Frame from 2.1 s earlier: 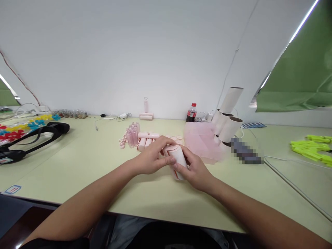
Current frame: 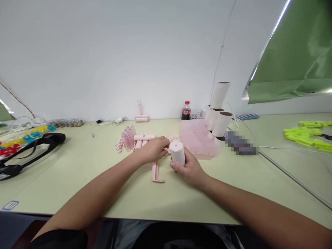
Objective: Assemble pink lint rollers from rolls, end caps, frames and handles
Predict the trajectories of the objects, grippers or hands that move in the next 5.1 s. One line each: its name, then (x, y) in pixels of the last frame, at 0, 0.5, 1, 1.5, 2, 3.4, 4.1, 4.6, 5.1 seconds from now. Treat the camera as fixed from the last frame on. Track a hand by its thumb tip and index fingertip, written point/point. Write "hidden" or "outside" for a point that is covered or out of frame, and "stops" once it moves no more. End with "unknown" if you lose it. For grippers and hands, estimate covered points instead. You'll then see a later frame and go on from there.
white paper roll: (177, 155) (177, 153) (171, 125) (175, 141) (175, 152) (226, 70) (230, 68) stops
round pink end cap: (176, 146) (174, 142) (168, 117) (168, 133) (166, 146) (163, 145) (169, 152) stops
left hand: (166, 151)/(167, 151) (165, 151)/(167, 151) (162, 152)/(162, 155) (162, 144)/(162, 141) (169, 153)/(164, 143) (168, 145)/(163, 142) (174, 152)/(168, 151) stops
right hand: (170, 163)/(172, 156) (169, 160)/(170, 153) (165, 132)/(170, 129) (168, 148)/(169, 140) (172, 160)/(170, 150) (223, 69)/(237, 56) (224, 64)/(235, 59) (222, 68)/(237, 57) (222, 69)/(236, 58)

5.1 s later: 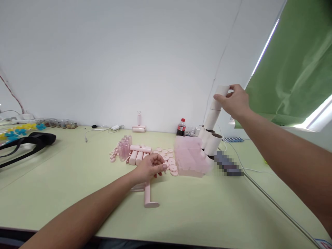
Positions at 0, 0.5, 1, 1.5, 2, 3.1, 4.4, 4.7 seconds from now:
white paper roll: (220, 98) (222, 96) (221, 119) (218, 122) stops
pink roller frame: (147, 193) (147, 193) (147, 193) (147, 193) (147, 193) (169, 169) (173, 188) (163, 164)
clear pink handle: (137, 189) (137, 189) (137, 189) (137, 189) (137, 189) (155, 166) (158, 171) (122, 140)
left hand: (170, 166)/(163, 165) (169, 166)/(163, 166) (170, 166)/(163, 166) (170, 167)/(164, 166) (168, 165)/(167, 157) (162, 176)/(157, 170) (166, 179)/(166, 173) (133, 136)/(134, 137)
right hand: (214, 97)/(225, 91) (218, 95)/(229, 88) (217, 117)/(231, 107) (212, 121)/(225, 113) (228, 125)/(238, 119) (168, 166)/(164, 168) (164, 179)/(166, 187) (161, 161)/(156, 154)

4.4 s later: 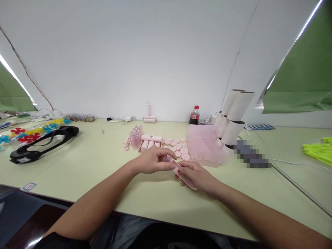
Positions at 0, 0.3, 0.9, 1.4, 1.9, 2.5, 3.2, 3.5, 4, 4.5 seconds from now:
pink roller frame: (184, 176) (173, 153) (149, 140) (153, 140) stops
clear pink handle: (167, 159) (129, 129) (122, 127) (132, 129) (156, 140) (128, 120) (132, 140) stops
small pink hanging loop: hidden hidden hidden (140, 142) (173, 155) (167, 169) (161, 175) (160, 174) (142, 166) (122, 145)
left hand: (176, 168)/(176, 162) (141, 126)/(143, 126) (131, 117)/(132, 124) (135, 119)/(135, 121) (164, 137)/(164, 141) (136, 119)/(134, 127) (134, 146)/(128, 143) (140, 142)/(136, 138) (144, 167)/(137, 172) (123, 148)/(121, 150)
right hand: (175, 167)/(176, 175) (171, 150)/(166, 143) (155, 143)/(151, 139) (159, 135)/(156, 131) (166, 156)/(171, 166) (164, 173)/(174, 180) (159, 178)/(172, 182) (158, 177)/(172, 182) (161, 184)/(154, 181) (158, 183)/(155, 181)

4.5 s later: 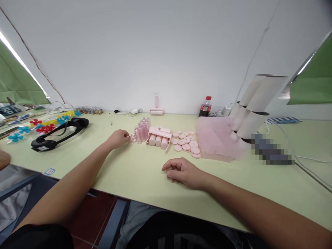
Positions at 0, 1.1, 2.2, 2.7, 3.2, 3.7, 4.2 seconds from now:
translucent pink roller cover: (157, 112) (157, 112) (195, 133) (214, 119) (213, 125) stops
white paper roll: hidden hidden (195, 132) (165, 111) (175, 121) (186, 131) (192, 149)
pink roller frame with clear handle: (157, 108) (157, 106) (186, 129) (156, 117) (166, 126) (176, 136) (178, 142)
left hand: (131, 140)/(129, 141) (159, 103)/(158, 93) (158, 125)/(156, 122) (152, 127)/(151, 122) (161, 135)/(160, 130) (169, 144)/(169, 138) (182, 148)/(183, 139)
right hand: (167, 175)/(163, 173) (164, 178)/(159, 176) (192, 138)/(193, 131) (213, 125)/(212, 110) (224, 135)/(214, 128) (208, 130)/(204, 123) (185, 156)/(185, 146)

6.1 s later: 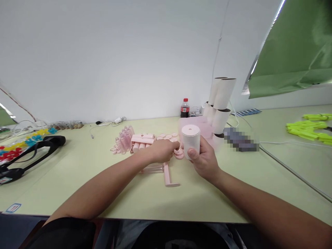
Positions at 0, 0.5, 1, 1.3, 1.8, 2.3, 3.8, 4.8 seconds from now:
white paper roll: (191, 142) (184, 145) (178, 148) (175, 155) (175, 157) (173, 161) (167, 145) (152, 133)
round pink end cap: (190, 129) (179, 136) (167, 142) (162, 151) (159, 156) (158, 160) hidden hidden
left hand: (171, 154)/(175, 153) (170, 152)/(171, 154) (162, 135)/(164, 137) (161, 154)/(163, 148) (158, 160)/(160, 154) (157, 163)/(160, 157) (162, 142)/(161, 138) (147, 134)/(143, 133)
right hand: (188, 149)/(186, 146) (179, 153)/(179, 145) (173, 155)/(173, 145) (170, 163)/(169, 152) (171, 166)/(169, 154) (171, 171)/(168, 158) (178, 154)/(167, 146) (175, 150)/(175, 149)

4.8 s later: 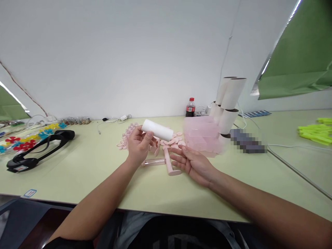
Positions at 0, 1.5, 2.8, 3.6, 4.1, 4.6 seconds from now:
white paper roll: (158, 130) (198, 74) (236, 63) (243, 59) stops
pink roller frame with clear handle: (168, 161) (168, 161) (168, 161) (167, 161) (175, 158) (176, 165)
left hand: (154, 131)/(149, 130) (197, 67)/(191, 53) (243, 57)/(234, 40) (159, 165)/(155, 167) (169, 161)/(167, 156) (174, 159)/(169, 159)
right hand: (180, 148)/(179, 147) (175, 157)/(171, 153) (171, 159)/(169, 153) (177, 154)/(174, 151) (173, 154)/(177, 161) (174, 161)/(175, 169)

